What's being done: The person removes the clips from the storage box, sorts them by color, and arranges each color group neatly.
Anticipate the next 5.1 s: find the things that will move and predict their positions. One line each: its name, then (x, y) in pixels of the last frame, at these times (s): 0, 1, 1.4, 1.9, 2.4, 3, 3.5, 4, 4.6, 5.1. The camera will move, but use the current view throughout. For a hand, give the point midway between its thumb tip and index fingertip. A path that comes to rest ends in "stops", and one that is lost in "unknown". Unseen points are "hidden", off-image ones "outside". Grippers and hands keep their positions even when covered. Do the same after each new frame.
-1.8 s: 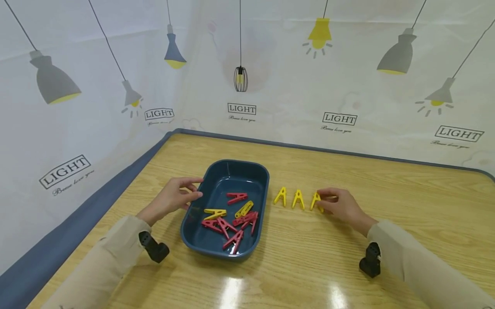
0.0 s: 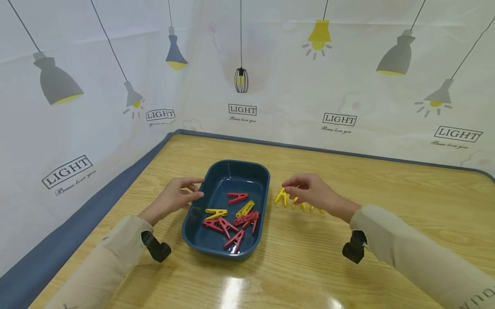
yellow clip: (217, 214) (217, 214) (217, 214) (217, 214) (215, 214) (216, 212) (226, 206) (240, 199) (290, 189) (330, 188)
right hand: (283, 187) (219, 190) (210, 195) (214, 205) (215, 211) (218, 209) (227, 203) (241, 197) (288, 186) (325, 187)

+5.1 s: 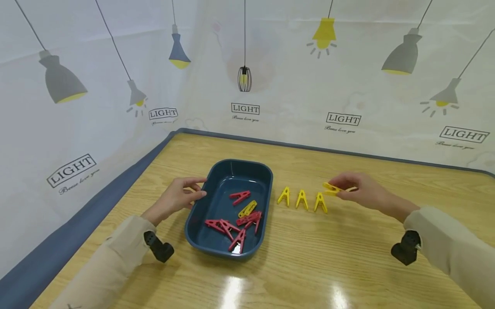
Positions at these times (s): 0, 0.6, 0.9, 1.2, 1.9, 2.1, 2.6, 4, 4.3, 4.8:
yellow clip: (333, 189) (341, 204) (340, 205) (343, 206) (340, 206) (340, 206) (343, 205) (340, 204) stops
right hand: (328, 188) (337, 200) (337, 201) (344, 194) (342, 203) (342, 203) (342, 199) (336, 197) stops

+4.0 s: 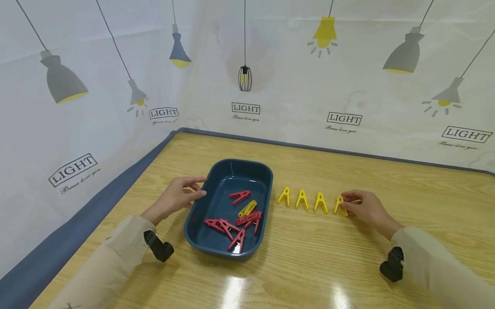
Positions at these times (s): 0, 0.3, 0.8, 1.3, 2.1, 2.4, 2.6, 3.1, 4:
right hand: (337, 197) (334, 197) (333, 197) (334, 198) (336, 191) (329, 185) (311, 181) (268, 183) (239, 196)

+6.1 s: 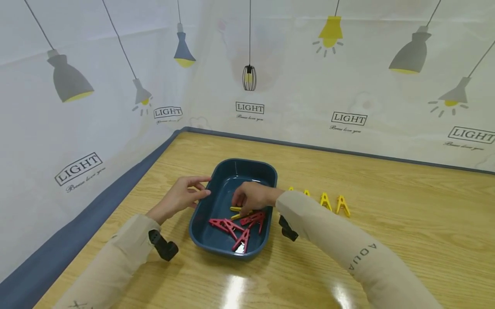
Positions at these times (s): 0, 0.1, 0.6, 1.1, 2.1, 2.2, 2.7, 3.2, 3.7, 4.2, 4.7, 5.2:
yellow clip: (240, 212) (240, 212) (235, 214) (232, 211) (280, 182) (291, 181) (338, 192) (355, 203) (358, 207) (362, 208) stops
right hand: (238, 208) (237, 208) (233, 212) (230, 208) (277, 180) (287, 179) (331, 189) (347, 198) (348, 202) (361, 206) (363, 204) (367, 202)

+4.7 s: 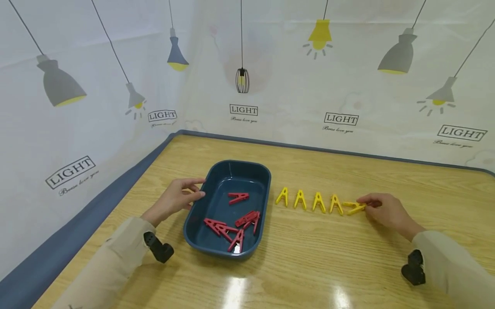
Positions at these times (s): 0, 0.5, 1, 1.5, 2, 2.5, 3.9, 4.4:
right hand: (356, 203) (360, 200) (353, 200) (352, 200) (348, 198) (350, 197) (267, 177) (240, 183)

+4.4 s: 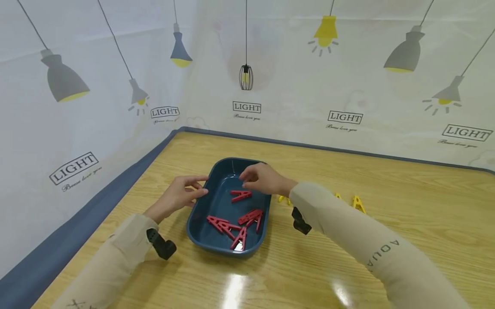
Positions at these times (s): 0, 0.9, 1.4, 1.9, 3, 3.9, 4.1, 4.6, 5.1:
red clip: (241, 195) (236, 196) (235, 199) (233, 198) (263, 181) (288, 210) (286, 215) (282, 220) (284, 221)
right hand: (243, 181) (233, 191) (232, 196) (229, 197) (258, 181) (279, 209) (277, 215) (274, 219) (289, 213)

